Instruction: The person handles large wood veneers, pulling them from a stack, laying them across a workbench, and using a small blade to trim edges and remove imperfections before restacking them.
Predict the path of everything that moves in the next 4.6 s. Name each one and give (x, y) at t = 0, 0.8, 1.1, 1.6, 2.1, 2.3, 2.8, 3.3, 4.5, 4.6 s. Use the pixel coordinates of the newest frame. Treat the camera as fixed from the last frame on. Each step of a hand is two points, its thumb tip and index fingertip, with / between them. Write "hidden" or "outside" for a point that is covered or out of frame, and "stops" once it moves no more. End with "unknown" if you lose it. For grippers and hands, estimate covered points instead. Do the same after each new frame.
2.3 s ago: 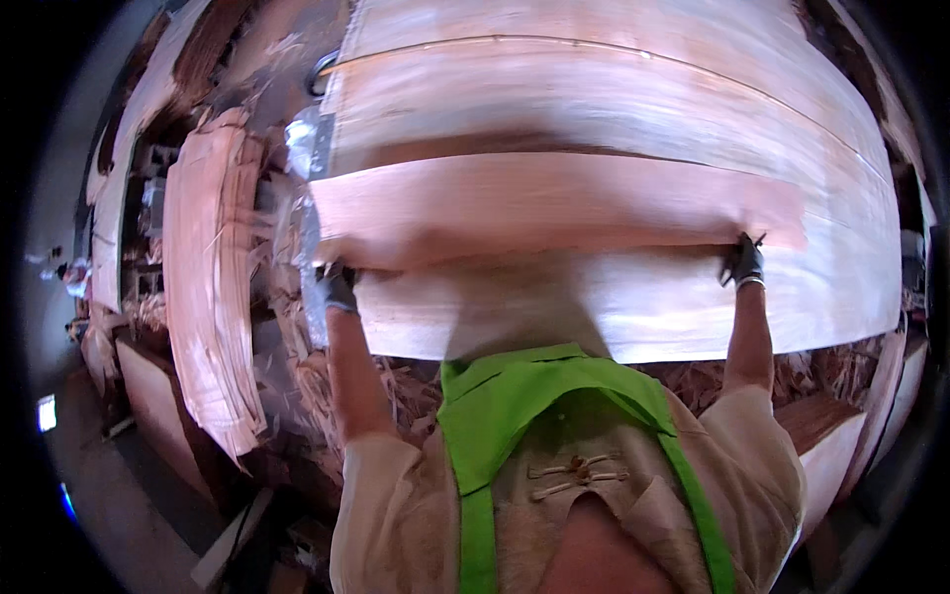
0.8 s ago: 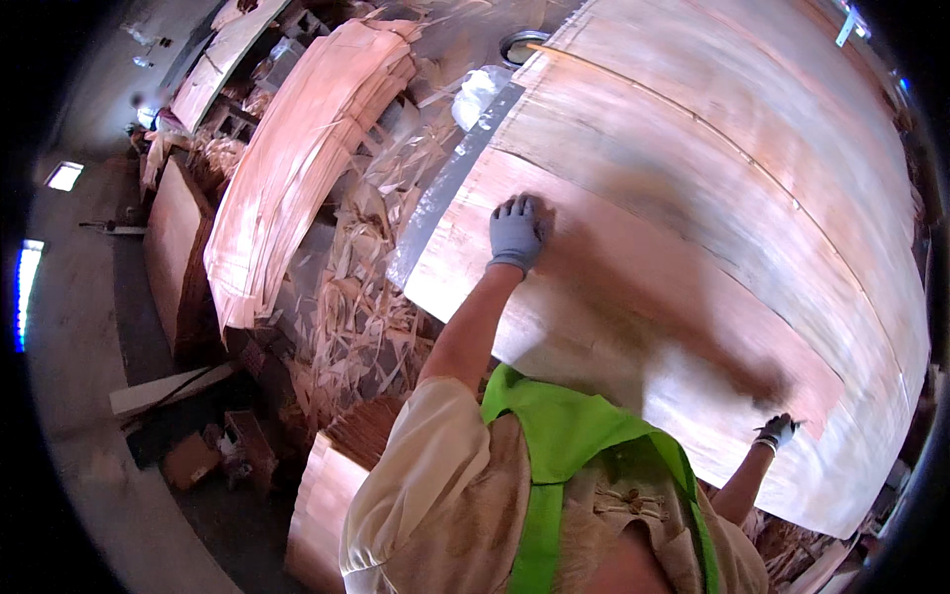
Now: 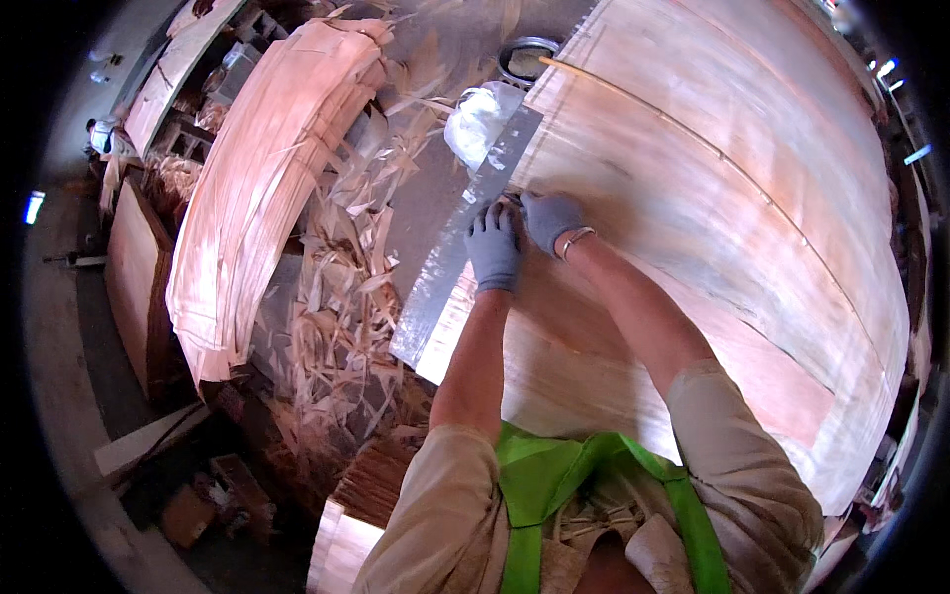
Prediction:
pink veneer patch strip: (668, 304) (675, 334) (701, 344) (717, 357) (731, 363) (705, 351) (656, 347) (636, 333) (721, 362) (728, 357)
small dark knife: (514, 198) (639, 260) (636, 258) (702, 304) (784, 412) (777, 387) (680, 313) (481, 270) (663, 358) (665, 357)
left hand: (510, 226)/(505, 207) (514, 228)/(508, 201) (633, 276)/(621, 237) (612, 273)/(621, 240) (613, 272)/(622, 240) (625, 275)/(633, 248) (500, 304)/(499, 295) (480, 303)/(475, 284) (637, 332)/(641, 297) (638, 332)/(645, 299)
right hand: (528, 208)/(530, 204) (649, 270)/(651, 270) (641, 265)/(645, 265) (714, 310)/(711, 304) (786, 421)/(786, 403) (772, 397)/(777, 382) (677, 334)/(680, 302) (492, 279)/(499, 274) (673, 368)/(669, 357) (675, 370)/(672, 361)

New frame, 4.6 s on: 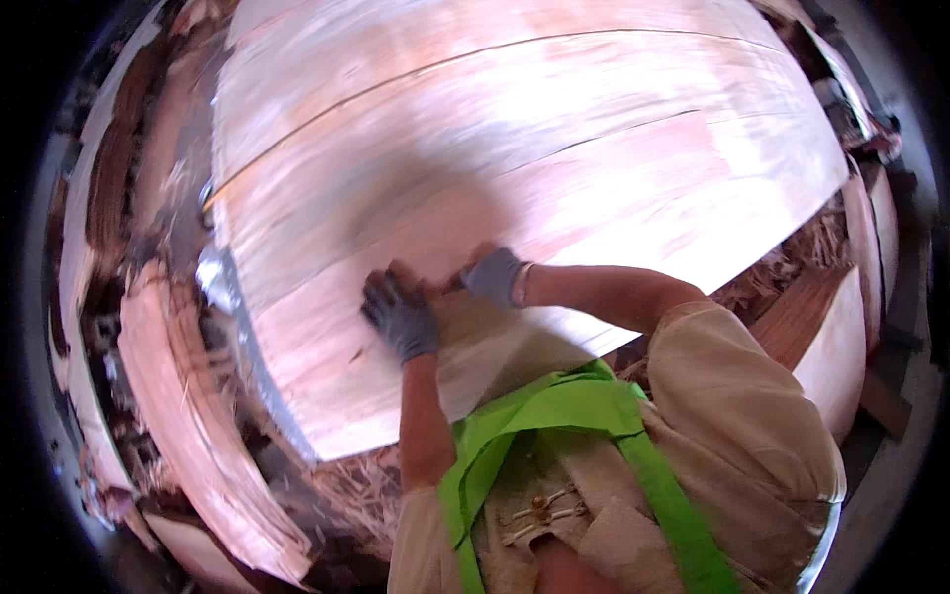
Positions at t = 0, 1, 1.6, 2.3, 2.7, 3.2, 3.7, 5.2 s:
pink veneer patch strip: (482, 230) (509, 229) (513, 222) (448, 249) (420, 256) (417, 259) (378, 268) (435, 225)
small dark knife: (454, 282) (634, 146) (597, 139) (683, 332) (727, 261) outside outside (663, 236)
white paper tape strip: hidden outside outside outside outside outside hidden (632, 286)
thin pink veneer offcut: hidden hidden (547, 170) (600, 301) (643, 363) hidden hidden hidden
left hand: (411, 292)/(384, 269) (405, 299)/(384, 276) (403, 296)/(384, 274) (408, 280)/(388, 265) (405, 271)/(394, 259) (415, 271)/(401, 260) (291, 128)/(297, 113) (573, 191)/(581, 187)
right hand: (473, 281)/(468, 276) (646, 148)/(641, 139) (609, 144)/(611, 140) (689, 343)/(692, 337) (724, 280)/(718, 277) outside outside (643, 238)/(632, 240)

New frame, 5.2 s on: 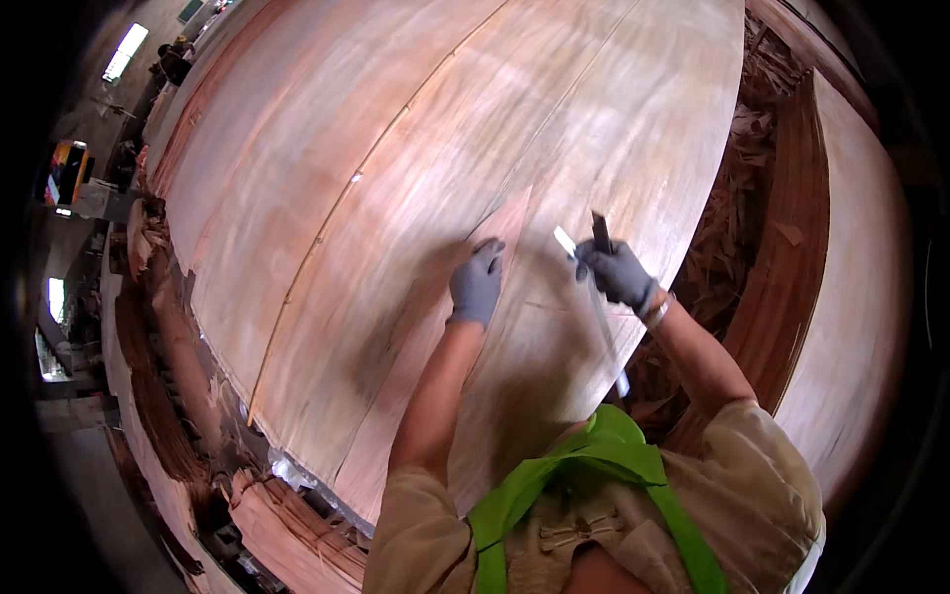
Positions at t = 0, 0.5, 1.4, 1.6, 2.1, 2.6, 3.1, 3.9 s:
pink veneer patch strip: (416, 349) (423, 358) (427, 383) stops
small dark knife: (600, 233) (545, 174) (637, 328) (589, 372) (480, 457) (479, 447) (478, 456) (391, 489)
white paper tape strip: (597, 304) (580, 254) (603, 428) (592, 452) (495, 491) (503, 487) (493, 493) (430, 530)
left hand: (497, 252)/(501, 242) (517, 220)/(528, 194) (533, 451)/(527, 432) (505, 523)/(492, 513) (421, 533)/(412, 533) (443, 543)/(440, 540) (420, 529)/(421, 526) (408, 512)/(394, 499)
right hand: (582, 250)/(574, 258) (535, 192)/(540, 203) (614, 395)/(607, 362) (580, 427)/(575, 416) (479, 473)/(487, 475) (480, 462)/(486, 464) (477, 471)/(481, 470) (397, 505)/(390, 490)

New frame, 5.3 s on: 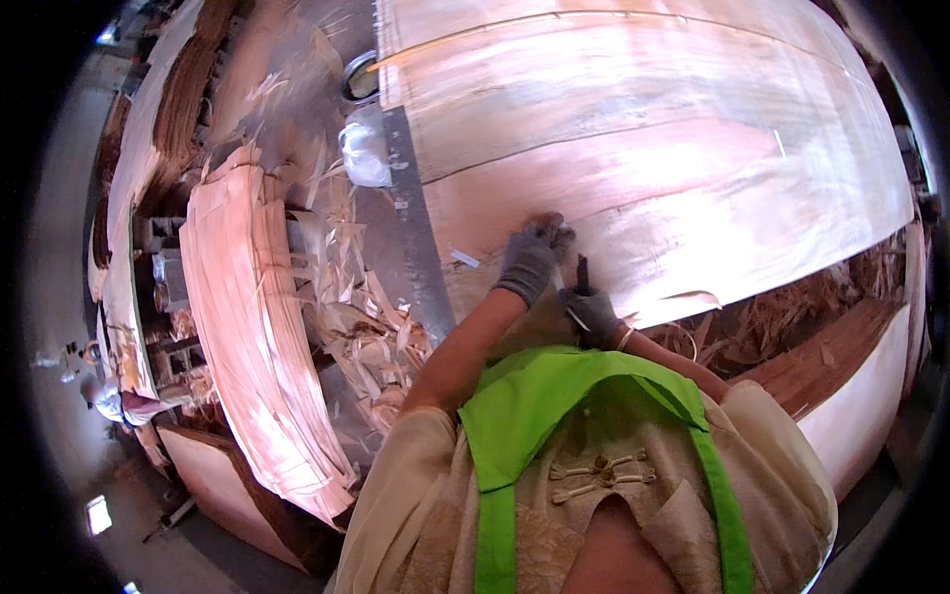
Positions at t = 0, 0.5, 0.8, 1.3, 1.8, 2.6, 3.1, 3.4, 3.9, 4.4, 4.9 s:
small dark knife: (582, 276) (478, 163) (488, 165) (498, 182) (531, 220) (608, 139) (597, 174) (674, 194) (674, 209) (714, 340) (725, 349)
white paper tape strip: (564, 294) (460, 180) (470, 187) (472, 196) (508, 225) (589, 146) (572, 177) (651, 200) (661, 210) hidden hidden
thin pink veneer offcut: (661, 309) (661, 309) (661, 309) (661, 309) (661, 309) (661, 309) (661, 309) (661, 309) (661, 309) (676, 307) (640, 335)
left hand: (553, 245)/(565, 230) (439, 195)/(433, 170) (448, 189)/(452, 162) (445, 192)/(457, 173) (465, 185)/(473, 165) (565, 156)/(585, 137) (568, 157)/(581, 145) (603, 188)/(620, 175) (634, 211)/(654, 196) (611, 285)/(628, 256) (508, 276)/(517, 250)
right hand: (561, 282)/(564, 289) (462, 180)/(465, 183) (466, 183)/(472, 178) (481, 201)/(491, 173) (520, 240)/(519, 238) (590, 147)/(593, 159) (577, 174)/(572, 186) (650, 197)/(655, 201) (673, 221)/(682, 219) (713, 330)/(699, 334) (719, 346)/(715, 344)

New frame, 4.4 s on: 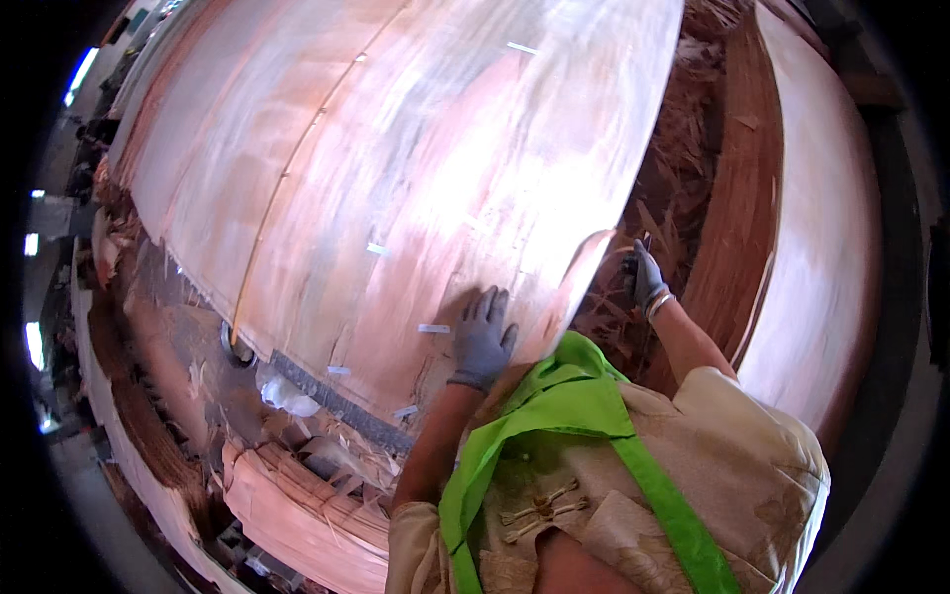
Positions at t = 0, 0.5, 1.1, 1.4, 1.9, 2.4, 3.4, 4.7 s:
small dark knife: (644, 245) (662, 237) (462, 296) (310, 335) (261, 291) (344, 376) (321, 382) (404, 373)
large pale veneer sheet: (416, 171) (416, 171) (416, 171) (416, 171) (416, 171) (404, 161) (447, 171) (488, 173)
long thin bamboo stick: (294, 156) (294, 156) (294, 156) (294, 156) (294, 156) (309, 147) (324, 128) (403, 183)
thin pink veneer offcut: (579, 275) (580, 319) hidden hidden hidden hidden hidden hidden
left hand: (511, 325)/(500, 292) (440, 397)/(426, 376) (382, 524)/(372, 516) (320, 497)/(309, 487) (226, 397)/(228, 386) (231, 271)/(239, 276) (358, 329)/(357, 320) (349, 429)/(363, 423)
right hand: (636, 240)/(628, 255) (655, 241)/(652, 242) (456, 310)/(458, 302) (307, 351)/(310, 347) (249, 298)/(251, 307) (329, 362)/(329, 368) (312, 382)/(317, 380) (377, 370)/(393, 371)

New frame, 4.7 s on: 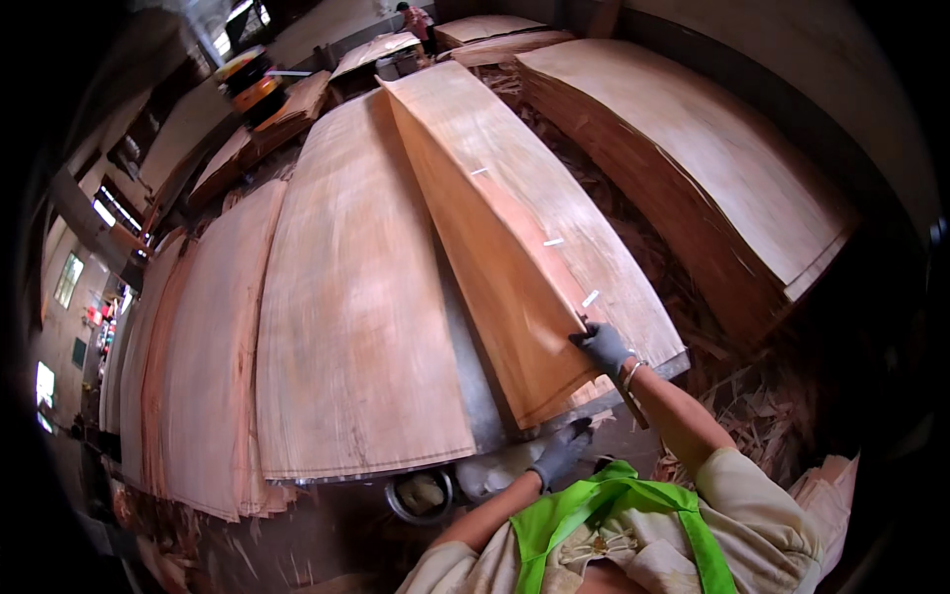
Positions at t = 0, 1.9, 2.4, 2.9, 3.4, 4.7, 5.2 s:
pink veneer patch strip: (522, 230) (783, 185) (796, 182) (800, 186) (802, 196) (790, 202) (797, 188)
small dark knife: (585, 322) (860, 186) (855, 187) (849, 190) (843, 207) (837, 224) (836, 221)
large pale veneer sheet: (512, 238) (749, 157) (754, 162) (750, 168) (748, 178) (749, 210) (764, 209)
long thin bamboo stick: (497, 223) (866, 242) hidden hidden hidden hidden hidden
left hand: (587, 434)/(591, 425) (763, 241)/(751, 239) (788, 245)/(780, 247) (785, 262)/(777, 261) (770, 284)/(760, 290) (768, 308)/(765, 317) (814, 268)/(805, 252)
right hand: (570, 337)/(577, 340) (857, 191)/(855, 195) (853, 191)/(851, 188) (851, 193)/(849, 186) (843, 207)/(842, 205) (834, 221)/(834, 225) (839, 223)/(841, 224)

